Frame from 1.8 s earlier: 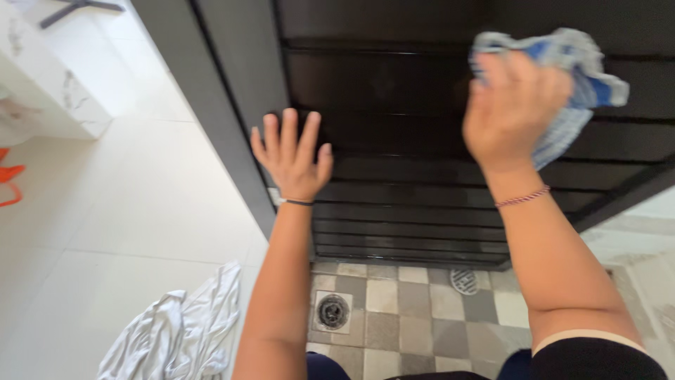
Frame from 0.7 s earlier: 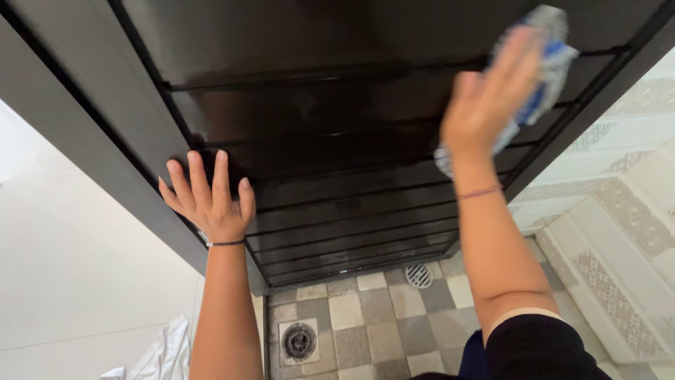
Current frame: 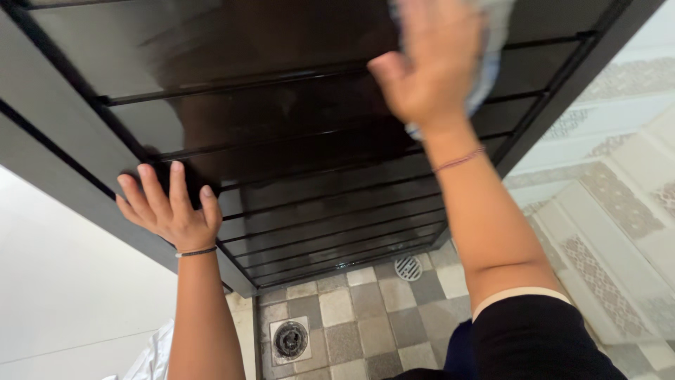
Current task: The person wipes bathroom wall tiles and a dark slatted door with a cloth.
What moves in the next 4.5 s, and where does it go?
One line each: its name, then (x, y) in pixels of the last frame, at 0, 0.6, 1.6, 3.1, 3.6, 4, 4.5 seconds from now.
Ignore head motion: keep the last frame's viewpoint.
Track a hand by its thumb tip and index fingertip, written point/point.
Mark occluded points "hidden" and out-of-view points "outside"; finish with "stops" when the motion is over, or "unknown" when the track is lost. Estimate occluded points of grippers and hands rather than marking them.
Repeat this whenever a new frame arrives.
blue and white striped cloth: (480, 47) (252, 72) (373, 99) (212, 103) (284, 137) (463, 122) (352, 162)
left hand: (201, 185)/(176, 162) (202, 187)/(179, 167) (196, 189)/(169, 165) (201, 186)/(178, 161) (198, 196)/(157, 171) (198, 191)/(156, 164) (202, 187)/(160, 160)
right hand: (375, 59)/outside (115, 99)/(78, 36) (303, 159)/(310, 96) (165, 125)/(119, 104) (250, 166)/(231, 150) (454, 112)/(477, 87) (317, 184)/(315, 179)

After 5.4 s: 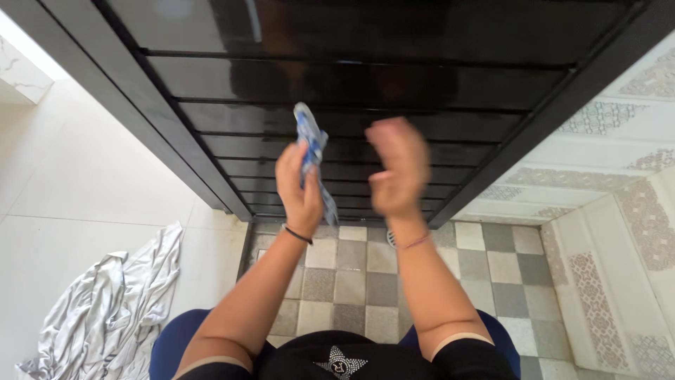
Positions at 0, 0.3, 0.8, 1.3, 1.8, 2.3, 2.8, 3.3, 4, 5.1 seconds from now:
blue and white striped cloth: (312, 148) (351, 94) (496, 104) (478, 105) (193, 115) (295, 146) (210, 150) (275, 161) (265, 164) (241, 177)
left hand: (311, 169)/(305, 145) (353, 116)/(349, 88) (508, 123)/(544, 102) (486, 139)/(505, 103) (200, 124)/(191, 102) (305, 154)/(312, 136) (216, 160)/(213, 144) (269, 164)/(268, 143) (272, 165)/(269, 151) (245, 183)/(224, 166)
right hand: (383, 174)/(389, 127) (573, 150)/(610, 142) (541, 159)/(578, 136) (480, 152)/(538, 112) (468, 138)/(533, 109) (471, 132)/(530, 114) (477, 130)/(532, 117) (475, 131)/(532, 116) (476, 131)/(534, 117) (486, 121)/(535, 116)

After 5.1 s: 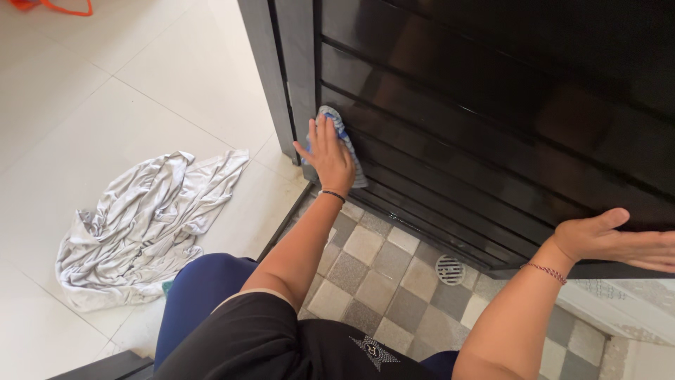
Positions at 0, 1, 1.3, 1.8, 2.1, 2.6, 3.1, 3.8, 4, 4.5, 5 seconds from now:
blue and white striped cloth: (337, 137) (460, 236) (422, 204) (374, 206) (369, 175) (313, 82) (378, 117) (582, 224) (542, 206) (559, 231) (557, 221)
left hand: (338, 144)/(328, 120) (454, 231)/(481, 219) (409, 212)/(433, 189) (377, 179)/(382, 163) (275, 88)/(257, 55) (276, 86)/(256, 58) (271, 80)/(251, 55) (282, 74)/(285, 48) (280, 72)/(280, 44) (279, 70)/(281, 45) (282, 66)/(284, 49)
right hand: (632, 205)/outside (612, 210)/outside (613, 213)/outside (390, 194)/(418, 175) (368, 172)/(391, 164) (262, 42)/(252, 32) (323, 89)/(314, 61) (603, 215)/(637, 210) (558, 202)/(600, 211) (575, 232)/(611, 241) (564, 217)/(602, 226)

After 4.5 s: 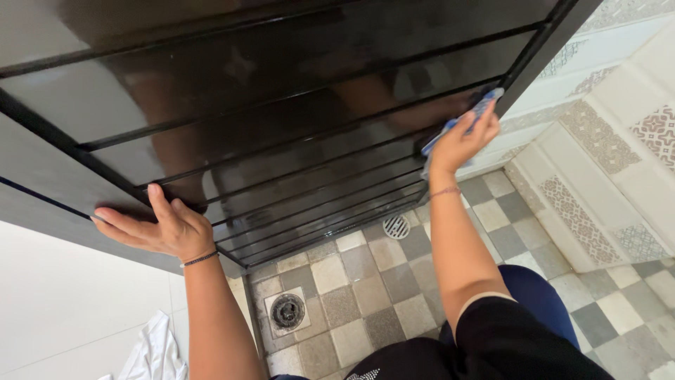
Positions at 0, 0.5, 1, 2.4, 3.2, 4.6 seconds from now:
blue and white striped cloth: (464, 121) (460, 117) (360, 154) (382, 131) (280, 161) (477, 73)
left hand: (175, 201)/(154, 181) (172, 196)/(158, 182) (185, 219)/(134, 208) (173, 200)/(180, 178) (186, 200)/(164, 180) (191, 198)/(148, 184)
right hand: (473, 114)/(493, 101) (462, 111)/(483, 98) (336, 148)/(343, 134) (390, 133)/(415, 117) (218, 167)/(195, 160) (484, 44)/(491, 40)

